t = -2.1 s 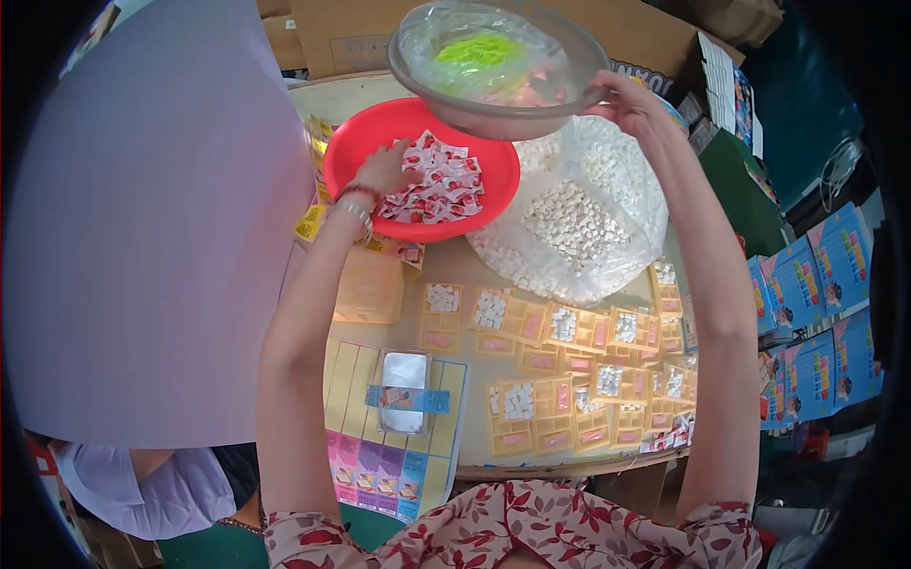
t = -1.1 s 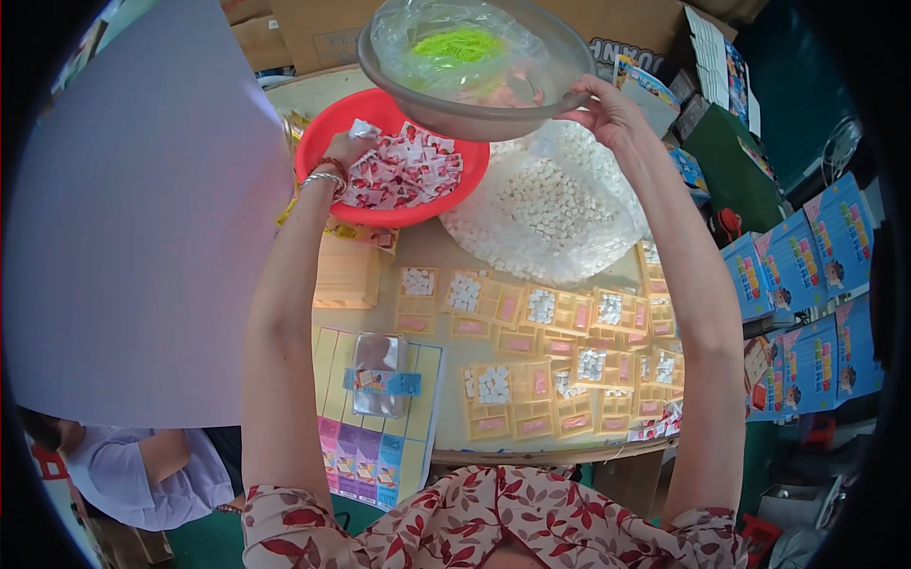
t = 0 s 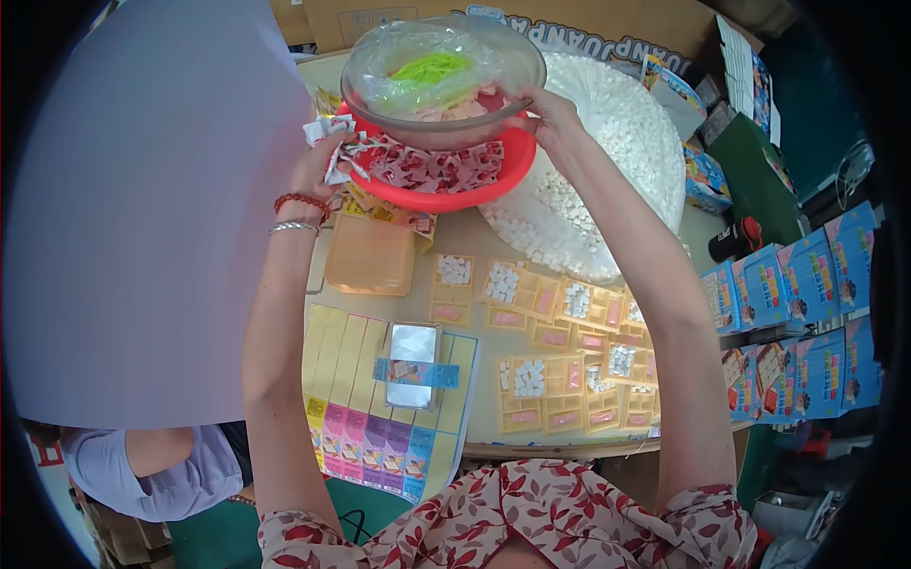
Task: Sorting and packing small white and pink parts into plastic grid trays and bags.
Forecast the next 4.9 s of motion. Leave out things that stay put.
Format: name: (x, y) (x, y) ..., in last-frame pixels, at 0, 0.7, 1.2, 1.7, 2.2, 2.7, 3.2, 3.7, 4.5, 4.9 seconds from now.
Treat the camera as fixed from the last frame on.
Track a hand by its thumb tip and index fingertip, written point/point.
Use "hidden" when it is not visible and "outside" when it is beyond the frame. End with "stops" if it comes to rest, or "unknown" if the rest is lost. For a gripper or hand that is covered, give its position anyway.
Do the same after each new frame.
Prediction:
grey translucent bowl holding bagged green and pink parts: (443, 81) (428, 131) (434, 169) stops
red plastic basin of sachets: (436, 148) (438, 174) stops
bunch of white strawberry sachets: (332, 147) (385, 221) (477, 332) (446, 389) (446, 391) (474, 380) (495, 375) (493, 371) (508, 392) (535, 412)
white strawberry sachet: hidden hidden (507, 331) (499, 312) (451, 310) stops
white strawberry sachet: hidden hidden hidden hidden hidden (542, 326) (546, 290) (546, 298) stops
white strawberry sachet: hidden hidden hidden hidden hidden hidden hidden (514, 380) (509, 317) (509, 317)
white strawberry sachet: hidden hidden hidden hidden hidden hidden hidden hidden (506, 363) (543, 392)
left hand: (348, 134)/(351, 133) (389, 200)/(401, 192) (495, 317)/(497, 306) (454, 376)/(451, 354) (454, 378)/(455, 357) (486, 369)/(488, 362) (509, 363)/(506, 349) (506, 357)/(504, 345) (515, 373)/(524, 370) (553, 404)/(553, 400)
right hand: (514, 92)/(516, 93) (494, 143)/(494, 142) (519, 320)/(517, 319) (515, 317)/(511, 314) (473, 313)/(476, 319) (558, 325)/(561, 325) (541, 314)/(540, 309) (518, 366)/(517, 366) (525, 356)/(526, 355) (553, 395)/(558, 388)

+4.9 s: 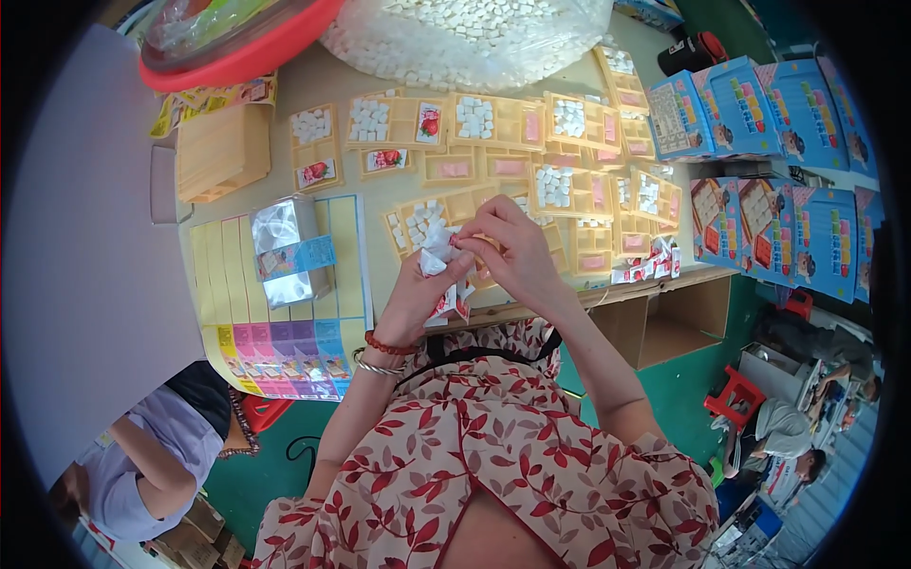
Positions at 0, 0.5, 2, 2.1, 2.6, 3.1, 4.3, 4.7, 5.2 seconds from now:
bunch of white strawberry sachets: (446, 270) (429, 261) (437, 315) (445, 328) (381, 333) (388, 311) (452, 318) (459, 317) (496, 338)
white strawberry sachet: (450, 242) (458, 165) (449, 167) stops
white strawberry sachet: hidden hidden (453, 285) (462, 302) (437, 271) (434, 279) stops
white strawberry sachet: hidden hidden hidden hidden (404, 350) (417, 326) (492, 273) stops
white strawberry sachet: hidden hidden hidden hidden hidden hidden (532, 281) (537, 262) (547, 264)
left hand: (465, 255)/(468, 250) (449, 243)/(455, 234) (452, 304)/(458, 299) (461, 320)/(466, 314) (387, 304)/(403, 310) (392, 278)/(412, 282) (482, 306)/(478, 307) (487, 302)/(483, 306) (525, 328)/(526, 325)
right hand: (463, 244)/(467, 233) (471, 181)/(467, 174) (472, 268)/(472, 265) (467, 296)/(465, 298) (455, 270)/(448, 275) (439, 319)/(442, 315) (532, 289)/(532, 289) (566, 278)/(555, 264) (518, 308)/(514, 304)

